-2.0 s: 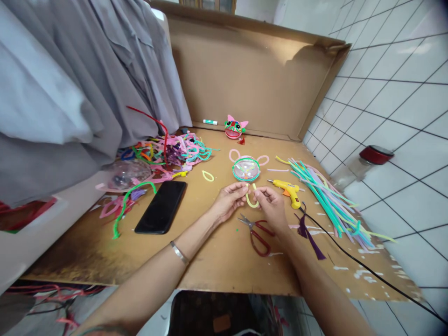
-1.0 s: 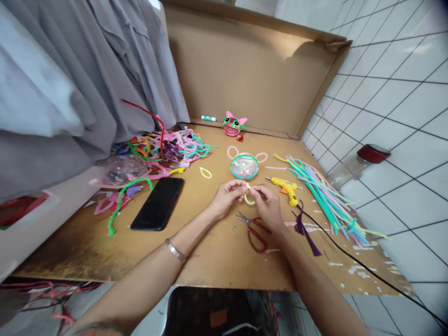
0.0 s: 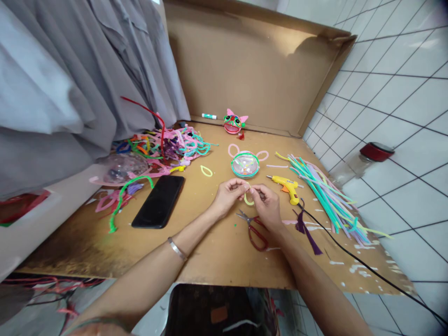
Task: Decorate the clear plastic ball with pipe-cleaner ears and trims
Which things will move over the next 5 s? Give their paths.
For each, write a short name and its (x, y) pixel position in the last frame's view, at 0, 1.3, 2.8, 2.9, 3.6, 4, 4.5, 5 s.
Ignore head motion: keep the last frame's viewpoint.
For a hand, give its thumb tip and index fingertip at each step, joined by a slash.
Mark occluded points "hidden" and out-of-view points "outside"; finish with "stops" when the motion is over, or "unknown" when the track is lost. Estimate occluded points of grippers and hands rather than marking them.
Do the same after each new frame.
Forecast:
left hand: (252, 186)/(247, 189) (251, 187)/(246, 192) (257, 190)/(250, 191) (256, 190)/(250, 192) (251, 194)/(251, 192) (253, 195)/(253, 195) (252, 196)/(251, 198) (253, 196)/(252, 199)
right hand: (251, 190)/(248, 192) (256, 186)/(255, 186) (257, 188)/(257, 191) (257, 188)/(257, 192) (259, 188)/(258, 191) (259, 188)/(258, 192) (261, 186)/(259, 190) (279, 186)/(294, 188)

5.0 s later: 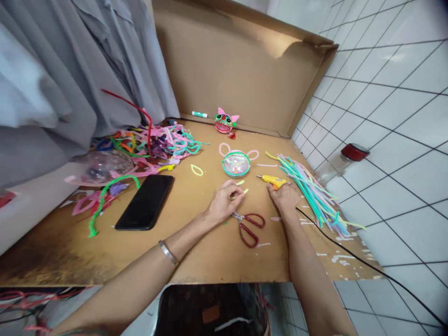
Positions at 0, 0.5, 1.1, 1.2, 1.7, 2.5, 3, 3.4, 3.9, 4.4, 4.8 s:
yellow pipe-cleaner loop: (239, 189) (238, 188) (233, 184) stops
yellow hot glue gun: (277, 183) (283, 168) (265, 172) stops
right hand: (270, 185)/(283, 186) (276, 176)/(285, 176) (261, 181)/(268, 179) (260, 180)/(268, 179) (261, 180)/(269, 179) (258, 181)/(267, 180) stops

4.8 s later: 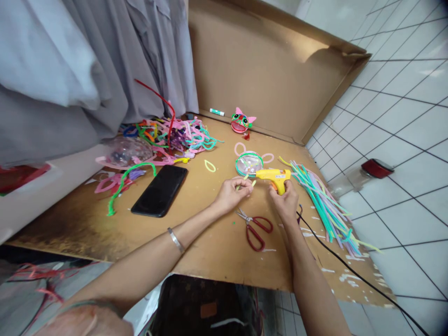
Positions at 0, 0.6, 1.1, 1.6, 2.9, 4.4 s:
yellow pipe-cleaner loop: (244, 185) (244, 185) (244, 185) (247, 184) (254, 191) (254, 191)
yellow hot glue gun: (276, 177) (275, 177) (274, 177) (293, 183) (294, 190) (294, 190)
left hand: (254, 190)/(251, 194) (253, 189)/(249, 193) (253, 189)/(250, 193) (256, 191)/(251, 193) (256, 187)/(246, 191) (255, 189)/(257, 187)
right hand: (271, 186)/(279, 187) (271, 186)/(278, 188) (270, 186)/(277, 188) (285, 189)/(295, 191) (262, 185)/(262, 188) (258, 188)/(257, 189)

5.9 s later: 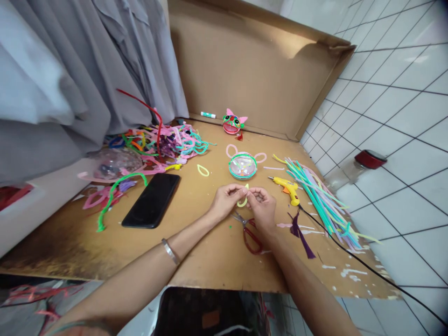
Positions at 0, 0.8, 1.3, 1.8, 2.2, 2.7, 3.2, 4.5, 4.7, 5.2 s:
left hand: (250, 190)/(247, 195) (247, 190)/(244, 196) (251, 193)/(246, 198) (248, 198)/(246, 201) (252, 199)/(248, 193) (253, 204)/(249, 194) (254, 199)/(249, 195) (250, 193)/(245, 195) (250, 193)/(245, 196) (255, 199)/(246, 198)
right hand: (246, 190)/(249, 194) (248, 191)/(248, 190) (249, 191)/(249, 191) (248, 195)/(250, 197) (257, 189)/(257, 192) (255, 190)/(256, 192) (253, 191)/(254, 193) stops

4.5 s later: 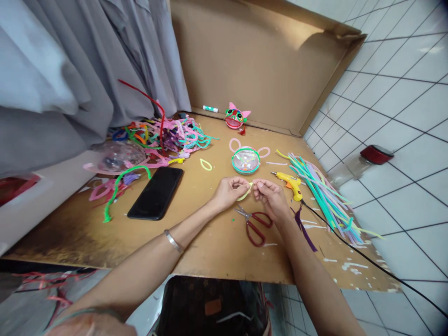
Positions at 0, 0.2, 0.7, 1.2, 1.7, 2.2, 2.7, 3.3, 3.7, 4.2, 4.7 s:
yellow pipe-cleaner loop: (246, 191) (245, 192) (247, 188) (248, 189) (248, 194) (247, 192) (247, 190) (254, 184) (252, 183) (250, 175) (245, 176)
left hand: (253, 187)/(248, 189) (254, 187)/(248, 190) (259, 193)/(249, 192) (259, 193)/(251, 193) (255, 189)/(249, 193) (258, 191)/(251, 193) (258, 191)/(250, 192) (252, 181)/(247, 187) (250, 178)/(244, 183) (247, 178)/(239, 171) (257, 187)/(252, 187)
right hand: (257, 184)/(254, 183) (258, 182)/(255, 182) (255, 184)/(256, 188) (256, 185)/(257, 189) (256, 184)/(257, 189) (254, 184)/(255, 189) (255, 184)/(254, 187) (264, 180)/(264, 184) (263, 181)/(262, 184) (259, 183)/(259, 186) (253, 184)/(254, 189)

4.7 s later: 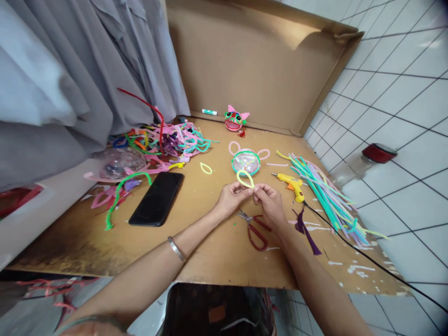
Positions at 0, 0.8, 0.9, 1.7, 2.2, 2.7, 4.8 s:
yellow pipe-cleaner loop: (245, 179) (249, 177) (249, 176) (243, 172) (240, 169) (237, 162) (243, 173)
left hand: (257, 191)/(252, 190) (255, 188)/(250, 191) (255, 188)/(251, 191) (248, 181)/(243, 184) (236, 174)/(234, 175) (231, 166)/(228, 165) (237, 173)/(234, 173)
right hand: (253, 187)/(254, 192) (251, 189)/(252, 193) (250, 189)/(252, 193) (250, 188)/(247, 189) (256, 186)/(255, 183) (265, 167)/(271, 164) (251, 174)/(260, 172)

